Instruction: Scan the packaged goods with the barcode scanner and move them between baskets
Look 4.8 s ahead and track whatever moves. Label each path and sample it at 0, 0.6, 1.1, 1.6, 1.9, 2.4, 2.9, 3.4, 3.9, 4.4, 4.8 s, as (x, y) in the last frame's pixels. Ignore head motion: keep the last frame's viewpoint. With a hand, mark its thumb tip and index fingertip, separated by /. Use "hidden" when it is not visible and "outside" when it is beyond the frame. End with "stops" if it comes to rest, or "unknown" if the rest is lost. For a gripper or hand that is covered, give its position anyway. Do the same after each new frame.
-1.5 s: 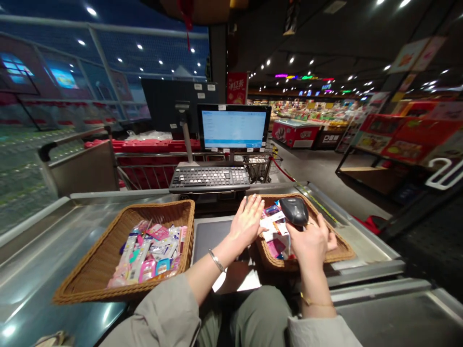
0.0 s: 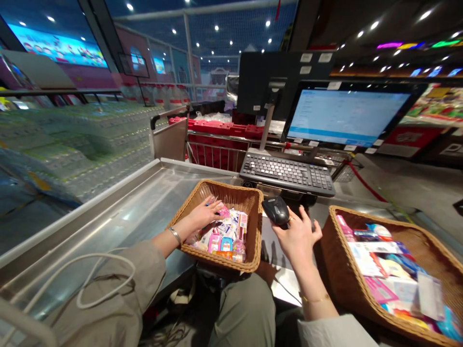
black barcode scanner: (276, 211) (270, 212) (268, 212) (269, 212) (269, 213) (270, 213) (269, 213) (273, 213) (280, 215) (291, 217) (301, 219)
long white and blue toothbrush pack: (207, 238) (207, 238) (206, 230) (200, 216) (218, 216) (221, 215) (234, 198) (254, 193) (267, 193) (279, 194) (290, 196)
left hand: (214, 218)/(223, 220) (205, 224)/(213, 224) (205, 221)/(213, 221) (210, 202)/(208, 206) (217, 210)/(217, 201) (213, 210)/(215, 210) (222, 196)/(227, 193) (241, 196)/(243, 186) (251, 195)/(254, 186) (261, 196)/(264, 186) (270, 197)/(274, 187)
right hand: (277, 221)/(278, 217) (271, 221)/(271, 218) (270, 222)/(271, 216) (270, 221)/(271, 215) (271, 221)/(271, 216) (272, 222)/(272, 219) (272, 223)/(272, 221) (276, 224)/(276, 222) (282, 225)/(284, 223) (293, 229)/(293, 227) (304, 233)/(303, 230)

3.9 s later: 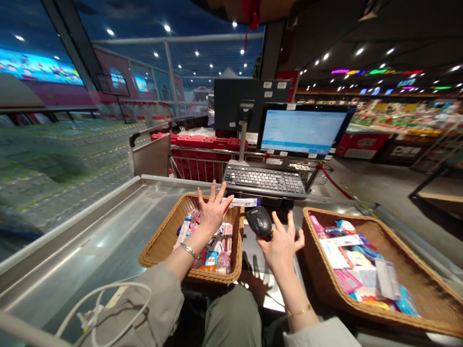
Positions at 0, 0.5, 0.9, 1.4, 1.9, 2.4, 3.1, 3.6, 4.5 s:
black barcode scanner: (258, 222) (267, 223) (276, 224) (304, 227) (341, 234) (386, 244) (441, 270) (442, 271) (365, 233)
long white and blue toothbrush pack: (244, 202) (253, 202) (261, 203) (280, 205) (305, 212) (333, 223) (368, 249) (375, 274) (375, 274)
left hand: (232, 206)/(234, 196) (240, 205)/(243, 196) (248, 206)/(251, 196) (268, 208)/(270, 198) (296, 214)/(298, 205) (322, 222)/(325, 213) (350, 244)/(363, 241) (353, 242)/(378, 238) (306, 237)/(305, 210)
right hand: (261, 232)/(262, 230) (271, 234)/(270, 232) (280, 236)/(279, 233) (306, 239)/(305, 234) (337, 242)/(340, 239) (379, 255)/(384, 253) (427, 275)/(436, 276) (428, 277)/(432, 278) (357, 241)/(364, 238)

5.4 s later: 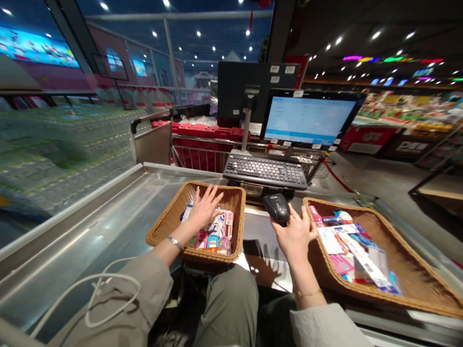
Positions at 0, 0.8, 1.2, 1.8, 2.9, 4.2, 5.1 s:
black barcode scanner: (276, 207) (268, 212) (268, 213) (271, 214) stops
small pink floss box: (202, 239) (202, 239) (200, 241) (204, 224) (216, 219) (247, 194) (263, 196)
left hand: (222, 211)/(223, 195) (196, 247)/(209, 235) (201, 246)/(203, 238) (207, 227)/(201, 221) (211, 227)/(218, 217) (239, 197)/(242, 194) (255, 198)/(258, 195)
right hand: (275, 217)/(278, 213) (267, 220)/(270, 216) (267, 221)/(270, 218) (270, 221)/(272, 218) (272, 223)/(274, 219) (274, 223)/(275, 220) (276, 228)/(275, 224)

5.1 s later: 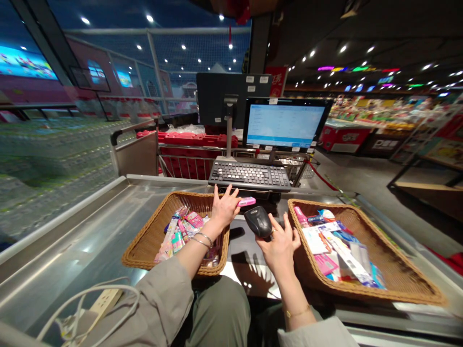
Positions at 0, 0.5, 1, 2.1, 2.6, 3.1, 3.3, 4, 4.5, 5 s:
black barcode scanner: (258, 222) (257, 222) (267, 220) (349, 228) (385, 243) (387, 228) (380, 226) (356, 217) (310, 211) (276, 208)
small pink floss box: (247, 201) (247, 201) (252, 200) (297, 210) (315, 223) (322, 216) (323, 210) (314, 214) stops
left hand: (240, 204)/(243, 201) (241, 204)/(244, 200) (246, 204)/(249, 200) (290, 212)/(292, 208) (310, 223)/(312, 220) (316, 215)/(317, 212) (316, 210)/(317, 207) (303, 208)/(306, 196) (256, 213)/(257, 199) (215, 215)/(218, 203)
right hand: (261, 233)/(260, 229) (261, 235)/(259, 228) (270, 232)/(270, 225) (338, 236)/(346, 237) (369, 246)/(378, 250) (374, 234)/(381, 237) (370, 232)/(376, 234) (348, 225)/(356, 224) (304, 219)/(310, 218) (271, 217)/(278, 212)

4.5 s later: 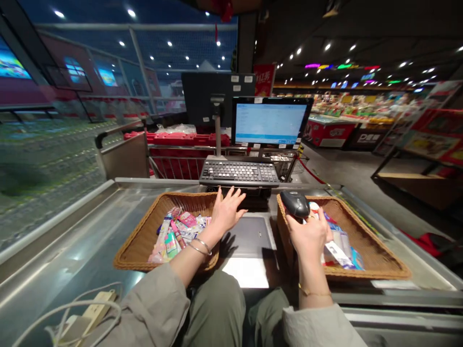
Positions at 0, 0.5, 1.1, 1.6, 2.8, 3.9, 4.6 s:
black barcode scanner: (294, 204) (264, 203) (255, 207) (251, 207) (259, 209) stops
small blue floss box: (193, 250) (193, 250) (193, 250) (193, 250) (192, 233) (195, 227) (203, 221)
left hand: (246, 209)/(246, 195) (207, 214)/(209, 202) (196, 237)/(203, 227) (189, 260)/(201, 249) (191, 231)/(185, 229) (200, 230)/(202, 220) (207, 226)/(207, 219)
right hand: (289, 212)/(295, 210) (259, 212)/(267, 207) (250, 215)/(256, 211) (247, 216)/(253, 212) (254, 218)/(261, 213) stops

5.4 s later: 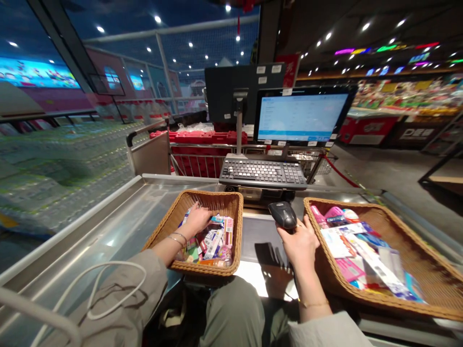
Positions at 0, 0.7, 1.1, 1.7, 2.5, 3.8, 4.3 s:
black barcode scanner: (283, 216) (283, 216) (283, 216) (283, 217) (282, 219) (356, 228) (405, 239)
small blue floss box: (216, 220) (231, 199) (248, 196) (262, 197) (266, 197) (312, 204) (339, 215)
left hand: (212, 221)/(211, 220) (225, 203)/(228, 198) (241, 199)/(243, 195) (255, 201)/(258, 196) (259, 201)/(262, 197) (304, 207)/(307, 202) (331, 217)/(334, 212)
right hand: (280, 225)/(285, 217) (280, 225)/(284, 220) (281, 226)/(285, 221) (283, 229)/(284, 224) (282, 230)/(283, 223) (350, 236)/(354, 234) (391, 247)/(401, 249)

